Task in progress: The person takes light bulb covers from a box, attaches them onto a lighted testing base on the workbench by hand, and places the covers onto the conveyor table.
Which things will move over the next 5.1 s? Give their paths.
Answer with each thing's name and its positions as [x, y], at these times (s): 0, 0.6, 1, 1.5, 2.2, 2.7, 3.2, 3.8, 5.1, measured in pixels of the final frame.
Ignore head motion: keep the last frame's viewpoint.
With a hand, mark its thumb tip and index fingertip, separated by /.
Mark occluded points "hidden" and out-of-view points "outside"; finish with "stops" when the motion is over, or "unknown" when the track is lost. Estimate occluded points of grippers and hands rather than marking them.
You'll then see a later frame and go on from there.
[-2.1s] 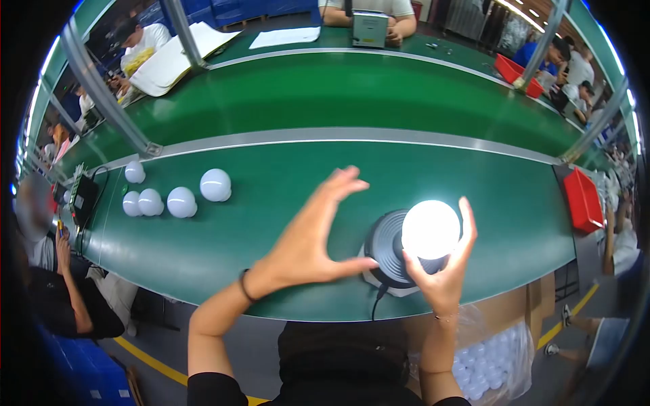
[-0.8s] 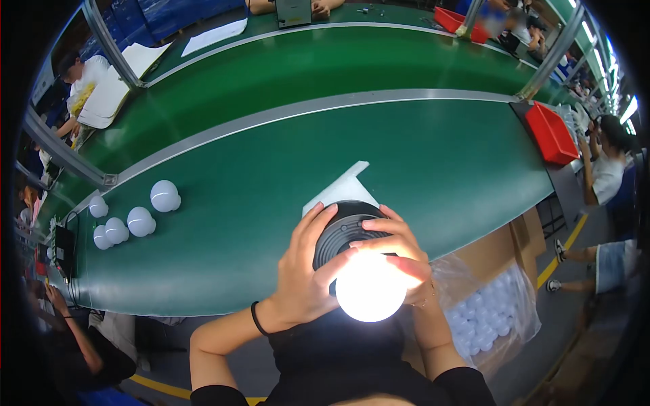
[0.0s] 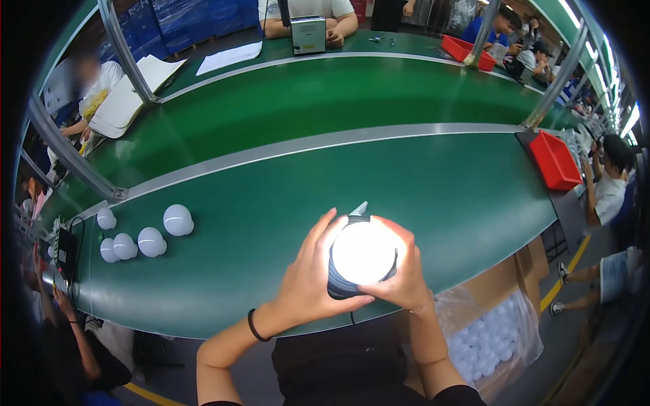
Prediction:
round black ribbed testing base: [361, 264] [350, 259] [350, 259] [350, 259] [350, 259] [350, 259] [355, 259] [381, 285] [360, 288]
white light bulb cover: [363, 253] [359, 243] [359, 244] [361, 243] [359, 244] [357, 245] [369, 241] [427, 304] [386, 330]
left hand: [367, 298]/[344, 221] [325, 261]/[323, 210] [290, 245]/[292, 237] [282, 240]/[285, 227] [421, 234]/[417, 191] [321, 203]/[310, 171] [362, 302]/[330, 225] [377, 325]/[392, 292] [364, 328]/[348, 296]
right hand: [354, 284]/[378, 222] [355, 274]/[373, 212] [353, 272]/[373, 212] [356, 274]/[374, 212] [352, 275]/[370, 225] [353, 275]/[371, 213] [356, 272]/[381, 210] [402, 309]/[432, 271] [379, 318]/[368, 305]

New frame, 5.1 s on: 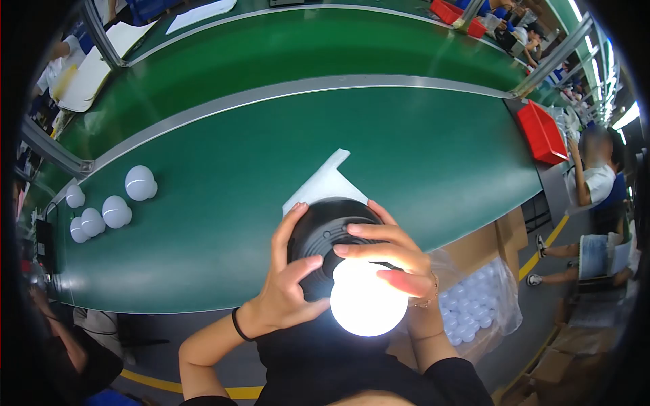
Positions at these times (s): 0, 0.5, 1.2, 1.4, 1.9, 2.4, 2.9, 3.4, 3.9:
round black ribbed testing base: [336, 247] [312, 222] [318, 220] [320, 218] [321, 215] [322, 210] [333, 206] [329, 216] [326, 217]
white light bulb cover: [369, 298] [298, 249] [318, 186] [325, 184] [341, 183] [362, 177] [366, 166] [332, 179] [322, 194]
left hand: [342, 294]/[322, 257] [331, 274]/[291, 209] [336, 259]/[272, 187] [337, 260]/[275, 185] [338, 264]/[282, 180] [343, 258]/[280, 175] [348, 254]/[286, 172] [339, 260]/[281, 179] [341, 245]/[289, 159]
right hand: [360, 283]/[346, 268] [318, 264]/[304, 211] [328, 223]/[338, 152] [329, 221]/[345, 149] [335, 223]/[346, 150] [343, 214]/[355, 147] [344, 207]/[353, 143] [322, 223]/[336, 142] [325, 229]/[335, 152]

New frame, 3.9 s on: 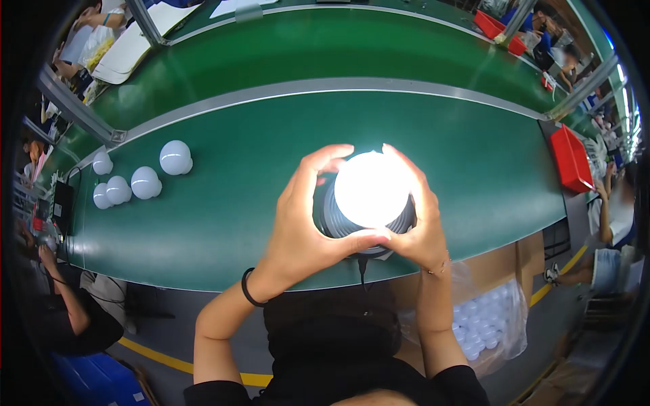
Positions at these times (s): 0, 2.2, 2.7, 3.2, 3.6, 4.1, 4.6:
white light bulb cover: [372, 190] hidden hidden [383, 185] [381, 184] [378, 183] [334, 184]
white light bulb cover: hidden hidden hidden hidden [542, 267] [444, 191] [411, 198]

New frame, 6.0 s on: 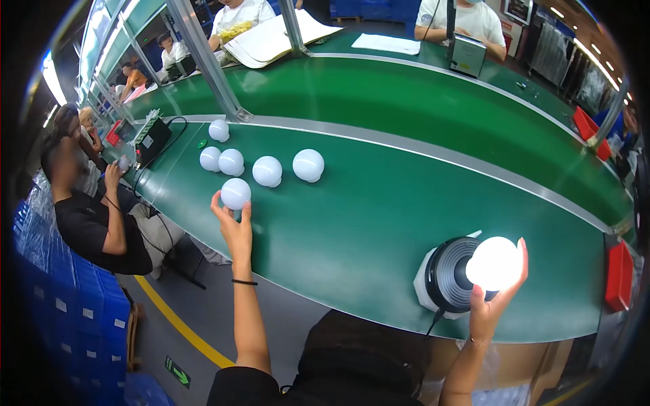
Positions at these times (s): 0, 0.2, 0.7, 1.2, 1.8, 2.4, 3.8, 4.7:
white light bulb cover: [496, 264] [495, 264] [493, 264] [495, 282] [493, 264] [494, 265] [496, 264] [482, 267]
left hand: [247, 202]/[220, 192] [247, 199]/[216, 185] [173, 225]/[147, 144] [445, 363]/[481, 254] [463, 344]/[494, 272] [459, 362]/[474, 297] outside [450, 317]/[466, 235]
right hand: [472, 285]/[521, 247] [469, 285]/[520, 247] [462, 283]/[517, 246] [459, 284]/[512, 249] [458, 283]/[516, 248] [461, 281]/[520, 247] [469, 280]/[524, 248] [461, 288]/[514, 251]

